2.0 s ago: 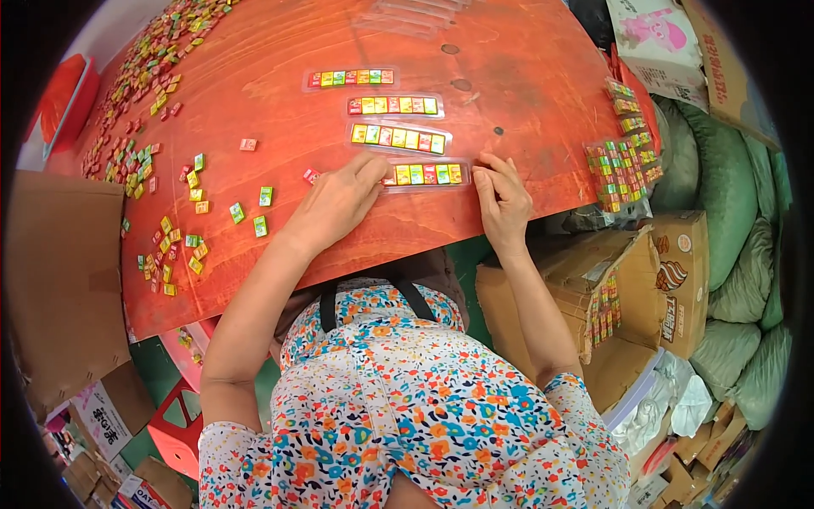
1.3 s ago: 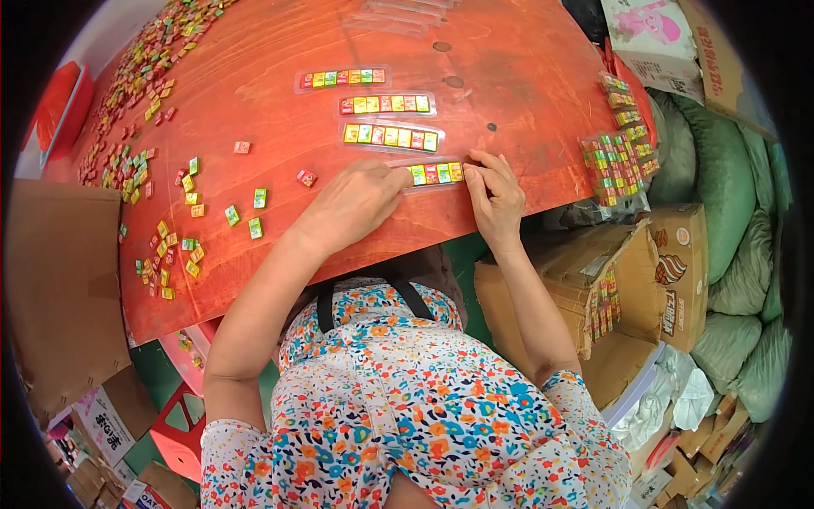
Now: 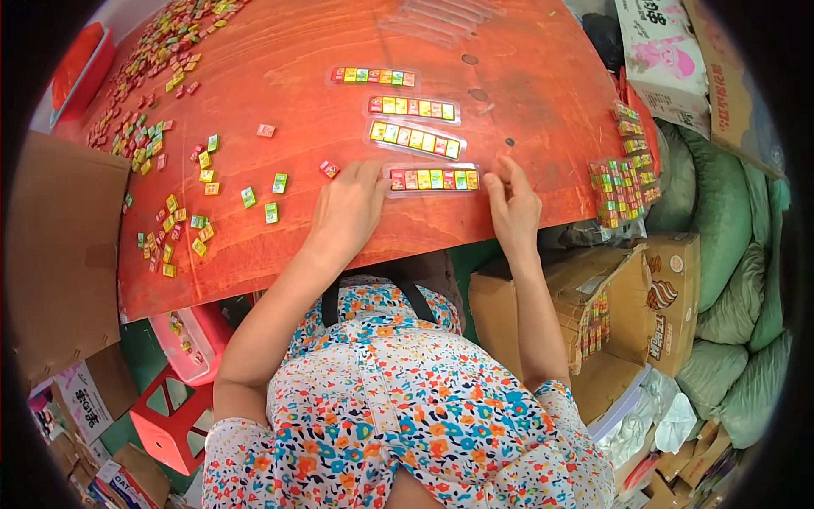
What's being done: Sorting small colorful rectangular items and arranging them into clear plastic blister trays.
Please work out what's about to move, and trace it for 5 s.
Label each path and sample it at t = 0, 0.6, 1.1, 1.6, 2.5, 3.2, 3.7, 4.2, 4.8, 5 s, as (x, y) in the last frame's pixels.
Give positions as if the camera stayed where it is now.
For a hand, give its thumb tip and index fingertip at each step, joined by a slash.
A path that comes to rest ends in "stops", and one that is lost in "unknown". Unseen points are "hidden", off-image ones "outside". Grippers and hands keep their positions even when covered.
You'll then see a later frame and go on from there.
clear tray filled with candies: (434, 179) (418, 141) (421, 112) (406, 93) (519, 159) (587, 201) (592, 194) stops
clear tray filled with candies: (416, 140) (415, 147) (420, 118) (405, 98) (522, 165) (585, 202) hidden hidden hidden hidden
clear tray filled with candies: (413, 108) (413, 108) (420, 122) (406, 105) (519, 167) (582, 204) hidden hidden hidden hidden
clear tray filled with candies: (374, 78) (374, 78) (374, 78) (374, 78) (521, 171) (581, 204) hidden hidden hidden hidden
clear plastic blister tray: hidden hidden hidden hidden (420, 35) (420, 35) (420, 35) (420, 35) (392, 150) (394, 160)
clear plastic blister tray: hidden hidden hidden hidden (430, 27) (430, 27) (430, 27) (430, 27) (387, 124) (389, 134)
clear plastic blister tray: hidden hidden hidden hidden (444, 18) (444, 18) (444, 18) (432, 29) (379, 100) (380, 108)
clear plastic blister tray: hidden hidden hidden hidden (455, 11) (455, 11) (455, 11) (439, 21) (386, 80) (384, 87)
clear plastic blister tray: hidden hidden hidden hidden (466, 6) (466, 6) (466, 6) (452, 16) (395, 60) (393, 65)
clear plastic blister tray: hidden hidden hidden hidden (480, 3) (480, 3) (480, 3) (472, 12) (412, 46) (410, 47)
left hand: (381, 184)/(374, 165) (375, 128)/(359, 114) (382, 108)/(365, 106) (370, 92)/(348, 85) (495, 129)/(481, 114) (504, 214)/(514, 193) (506, 237)/(513, 224) (511, 241)/(516, 236) (515, 234)/(521, 223) (487, 248)/(499, 235)
right hand: (490, 175)/(498, 160) (455, 153)/(469, 137) (457, 118)/(468, 106) (440, 92)/(447, 86) (540, 175)/(537, 168) (599, 232)/(587, 225) (479, 56)/(488, 43) (424, 3)/outside (361, 69)/(380, 42) (382, 68)/(391, 47)

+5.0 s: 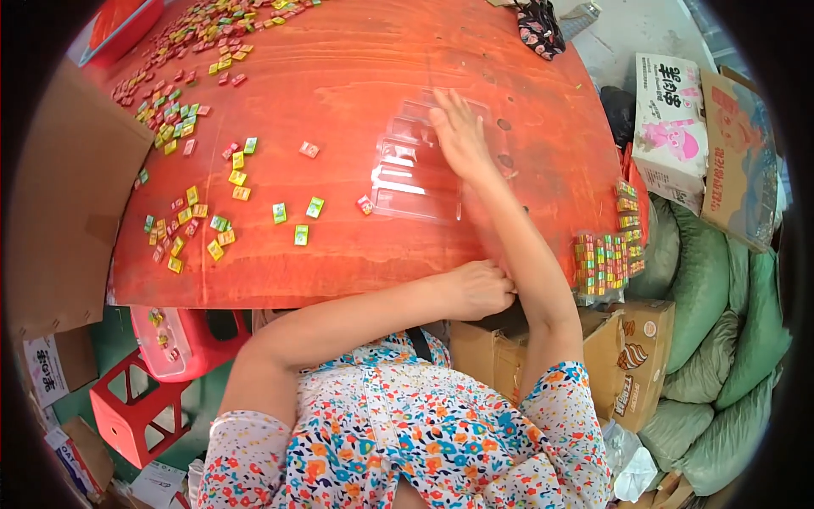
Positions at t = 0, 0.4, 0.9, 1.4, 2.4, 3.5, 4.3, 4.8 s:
clear plastic blister tray: (416, 205) (409, 202) (405, 201) (402, 207) (390, 227) stops
clear plastic blister tray: (416, 179) (411, 176) (407, 175) (406, 180) (405, 194) stops
clear plastic blister tray: (418, 157) (418, 157) (416, 155) (413, 159) (405, 172) stops
red wrapped candy: (365, 205) (365, 205) (365, 205) (365, 205) (365, 205) (365, 205) (365, 205) (237, 233)
green wrapped candy: (314, 207) (312, 206) (297, 209) (283, 213) (249, 221) stops
left hand: (487, 301)/(499, 290) (365, 240)/(367, 211) (301, 236)/(293, 209) (283, 246)/(255, 203) (219, 251)/(213, 226) (245, 238)/(227, 218) (207, 229)/(208, 225) (190, 239)/(187, 232)
right hand: (426, 115)/(435, 94) (434, 205)/(431, 173) (395, 194)/(407, 153) (363, 189)/(370, 138) (266, 221)/(249, 207) (274, 244)/(262, 229) (272, 218)/(259, 199) (255, 233)/(239, 214)

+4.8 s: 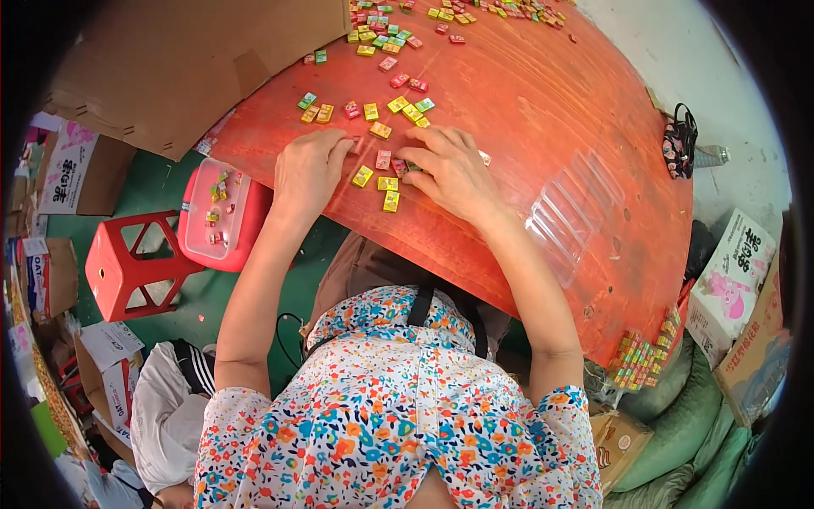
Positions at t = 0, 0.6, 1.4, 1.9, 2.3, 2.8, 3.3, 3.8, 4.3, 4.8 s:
red wrapped candy: (399, 167) (403, 157) (400, 160) (400, 160) (400, 160) (400, 160) (402, 160) (404, 160) (458, 168) (600, 180)
green wrapped candy: (417, 160) (418, 157) (414, 160) (414, 160) (414, 160) (414, 160) (415, 160) (417, 159) (470, 173) (605, 185)
yellow wrapped candy: (362, 176) (365, 168) (376, 161) (373, 162) (373, 159) (373, 159) (376, 160) (378, 161) (434, 165) (585, 167)
pink wrapped candy: (383, 159) (383, 159) (387, 161) (387, 160) (387, 160) (387, 160) (389, 160) (391, 161) (449, 166) (592, 173)
orange wrapped candy: (430, 163) (431, 163) (426, 164) (426, 165) (426, 165) (426, 165) (428, 165) (430, 165) (537, 176) (610, 191)
yellow wrapped candy: (390, 201) (388, 203) (440, 163) (441, 163) (441, 163) (441, 163) (441, 163) hidden hidden hidden
yellow wrapped candy: (388, 183) (388, 183) (388, 183) (388, 183) (388, 190) (321, 144) (314, 139) stops
red wrapped candy: hidden (494, 200) (494, 200) (494, 200) (494, 200) (494, 197) (356, 162) (366, 164) hidden hidden
left hand: (341, 141)/(339, 133) (359, 179)/(361, 160) (373, 168)/(379, 149) (371, 175)/(374, 157) (382, 198)/(382, 189) (326, 148)/(318, 131) (328, 171)/(326, 149) (379, 181)/(379, 146) (438, 174)/(441, 150) (591, 176)/(592, 166)
right hand: (408, 177)/(404, 151) (385, 218)/(389, 195) (441, 177)/(441, 152) (441, 209)/(443, 185) (493, 182)/(495, 166) (495, 207)/(494, 187) (357, 175)/(357, 150) (437, 180)/(429, 149) (469, 183)/(473, 165) (604, 192)/(610, 179)

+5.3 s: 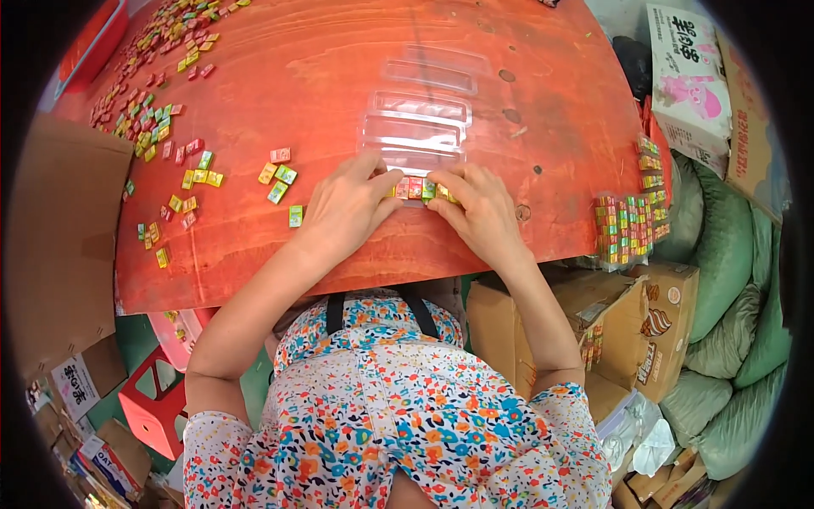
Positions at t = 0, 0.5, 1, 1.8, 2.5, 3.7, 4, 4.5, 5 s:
clear plastic blister tray: (420, 191) (406, 189) (407, 198) (342, 244) stops
green wrapped candy: (295, 216) (295, 216) (295, 216) (294, 195) (268, 243) hidden hidden hidden hidden
left hand: (394, 200)/(393, 182) (403, 260)/(401, 181) (428, 256)/(415, 183) (315, 222)/(308, 206) (226, 227)/(173, 208) (251, 164)/(247, 155) (225, 204)/(221, 186) (267, 260)/(249, 235) (286, 258)/(266, 236)
right hand: (435, 204)/(434, 176) (417, 236)/(421, 178) (434, 237)/(436, 187) (335, 158)/(311, 149) (215, 194)/(199, 159) (264, 139)/(253, 132) (278, 173)/(270, 164) (302, 229)/(287, 215) (308, 240)/(294, 219)

